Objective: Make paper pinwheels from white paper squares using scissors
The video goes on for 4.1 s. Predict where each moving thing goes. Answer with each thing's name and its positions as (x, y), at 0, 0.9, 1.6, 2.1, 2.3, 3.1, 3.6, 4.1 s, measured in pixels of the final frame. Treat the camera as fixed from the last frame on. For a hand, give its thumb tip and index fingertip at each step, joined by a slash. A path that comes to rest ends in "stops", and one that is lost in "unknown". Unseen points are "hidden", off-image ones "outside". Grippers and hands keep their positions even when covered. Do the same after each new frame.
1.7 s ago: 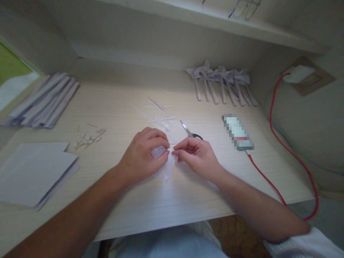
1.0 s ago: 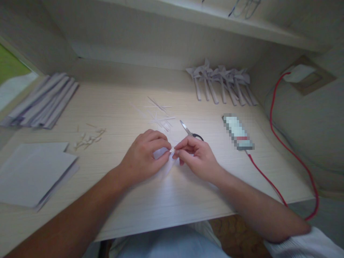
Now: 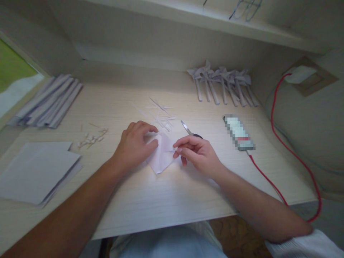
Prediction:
white paper pinwheel head: (162, 152) (169, 150) (170, 153) stops
left hand: (154, 139)/(157, 133) (166, 144)/(171, 147) (166, 150)/(173, 149) (166, 151)/(173, 150) (167, 151)/(174, 150) stops

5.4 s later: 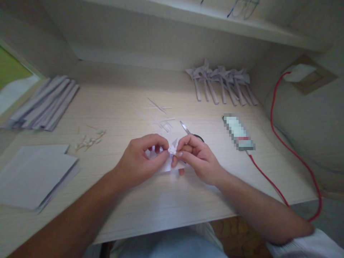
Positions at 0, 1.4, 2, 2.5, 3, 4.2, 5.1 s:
white paper pinwheel head: (170, 156) (168, 158) (163, 149) (165, 148) (166, 152) (170, 149) (171, 148)
left hand: (165, 152)/(167, 153) (168, 152)/(172, 154) (156, 136)/(153, 129) (159, 139)/(165, 139) (162, 147)/(170, 146) (164, 152)/(172, 148) (164, 155)/(173, 151)
right hand: (177, 154)/(180, 151) (173, 157)/(173, 147) (175, 152)/(178, 148) (176, 148)/(180, 146) (172, 157)/(173, 154) stops

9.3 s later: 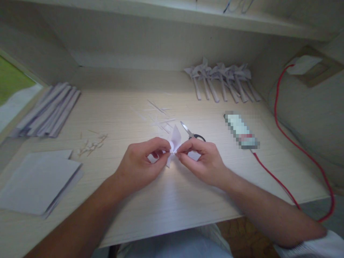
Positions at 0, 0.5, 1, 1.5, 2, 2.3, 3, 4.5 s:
right hand: (181, 154)/(178, 155) (182, 154)/(179, 155) (178, 156)/(179, 155) (179, 156)/(176, 155) (174, 155)/(177, 153) (174, 156)/(178, 153) (174, 157)/(178, 147) (177, 155)/(177, 152)

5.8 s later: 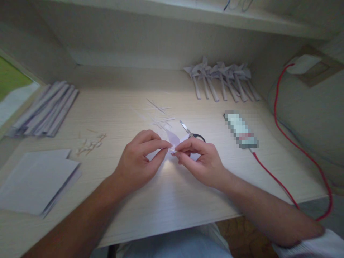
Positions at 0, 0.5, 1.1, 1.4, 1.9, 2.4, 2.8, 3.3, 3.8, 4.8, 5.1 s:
white paper pinwheel head: (173, 148) (172, 148) (172, 148) (171, 149) (171, 150) (172, 144) (176, 140) (177, 142) (179, 142) (178, 145) (180, 146)
left hand: (165, 148)/(173, 147) (164, 150)/(168, 152) (167, 150)/(172, 150) (168, 154)/(175, 150) (166, 153)/(171, 149) (158, 137)/(161, 136) (173, 149)/(173, 135) (174, 149)/(174, 134) (177, 149)/(176, 135) (179, 148)/(181, 148) (175, 149)/(176, 148)
right hand: (177, 154)/(176, 152) (177, 154)/(176, 152) (177, 155)/(175, 152) (177, 156)/(176, 150) (178, 155)/(174, 152) (181, 148)/(182, 145) (183, 143)/(184, 140) (184, 147)/(183, 144) (186, 144)/(182, 144) (186, 150)/(182, 152) (186, 150)/(184, 153)

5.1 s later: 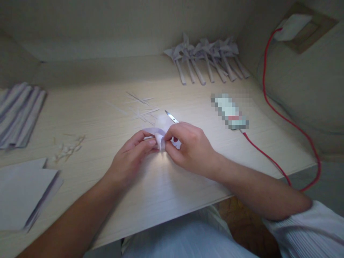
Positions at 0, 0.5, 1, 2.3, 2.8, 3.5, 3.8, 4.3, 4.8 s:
white paper pinwheel head: (162, 137) (161, 140) (156, 142) (159, 142) (158, 144) (157, 145) (157, 142) (155, 146) (155, 148)
left hand: (157, 141)/(159, 140) (158, 140)/(158, 140) (149, 146)/(149, 137) (152, 144)/(152, 141) (154, 145)/(155, 144) (153, 146)/(155, 149) (152, 144)/(156, 144) (147, 142)/(151, 144) (150, 143)/(155, 148)
right hand: (169, 141)/(167, 144) (168, 142)/(166, 144) (161, 143)/(160, 138) (160, 142)/(163, 138) (162, 143)/(161, 141) (160, 144)/(159, 143) (159, 143)/(160, 140) (162, 140)/(160, 142) (163, 142)/(159, 146)

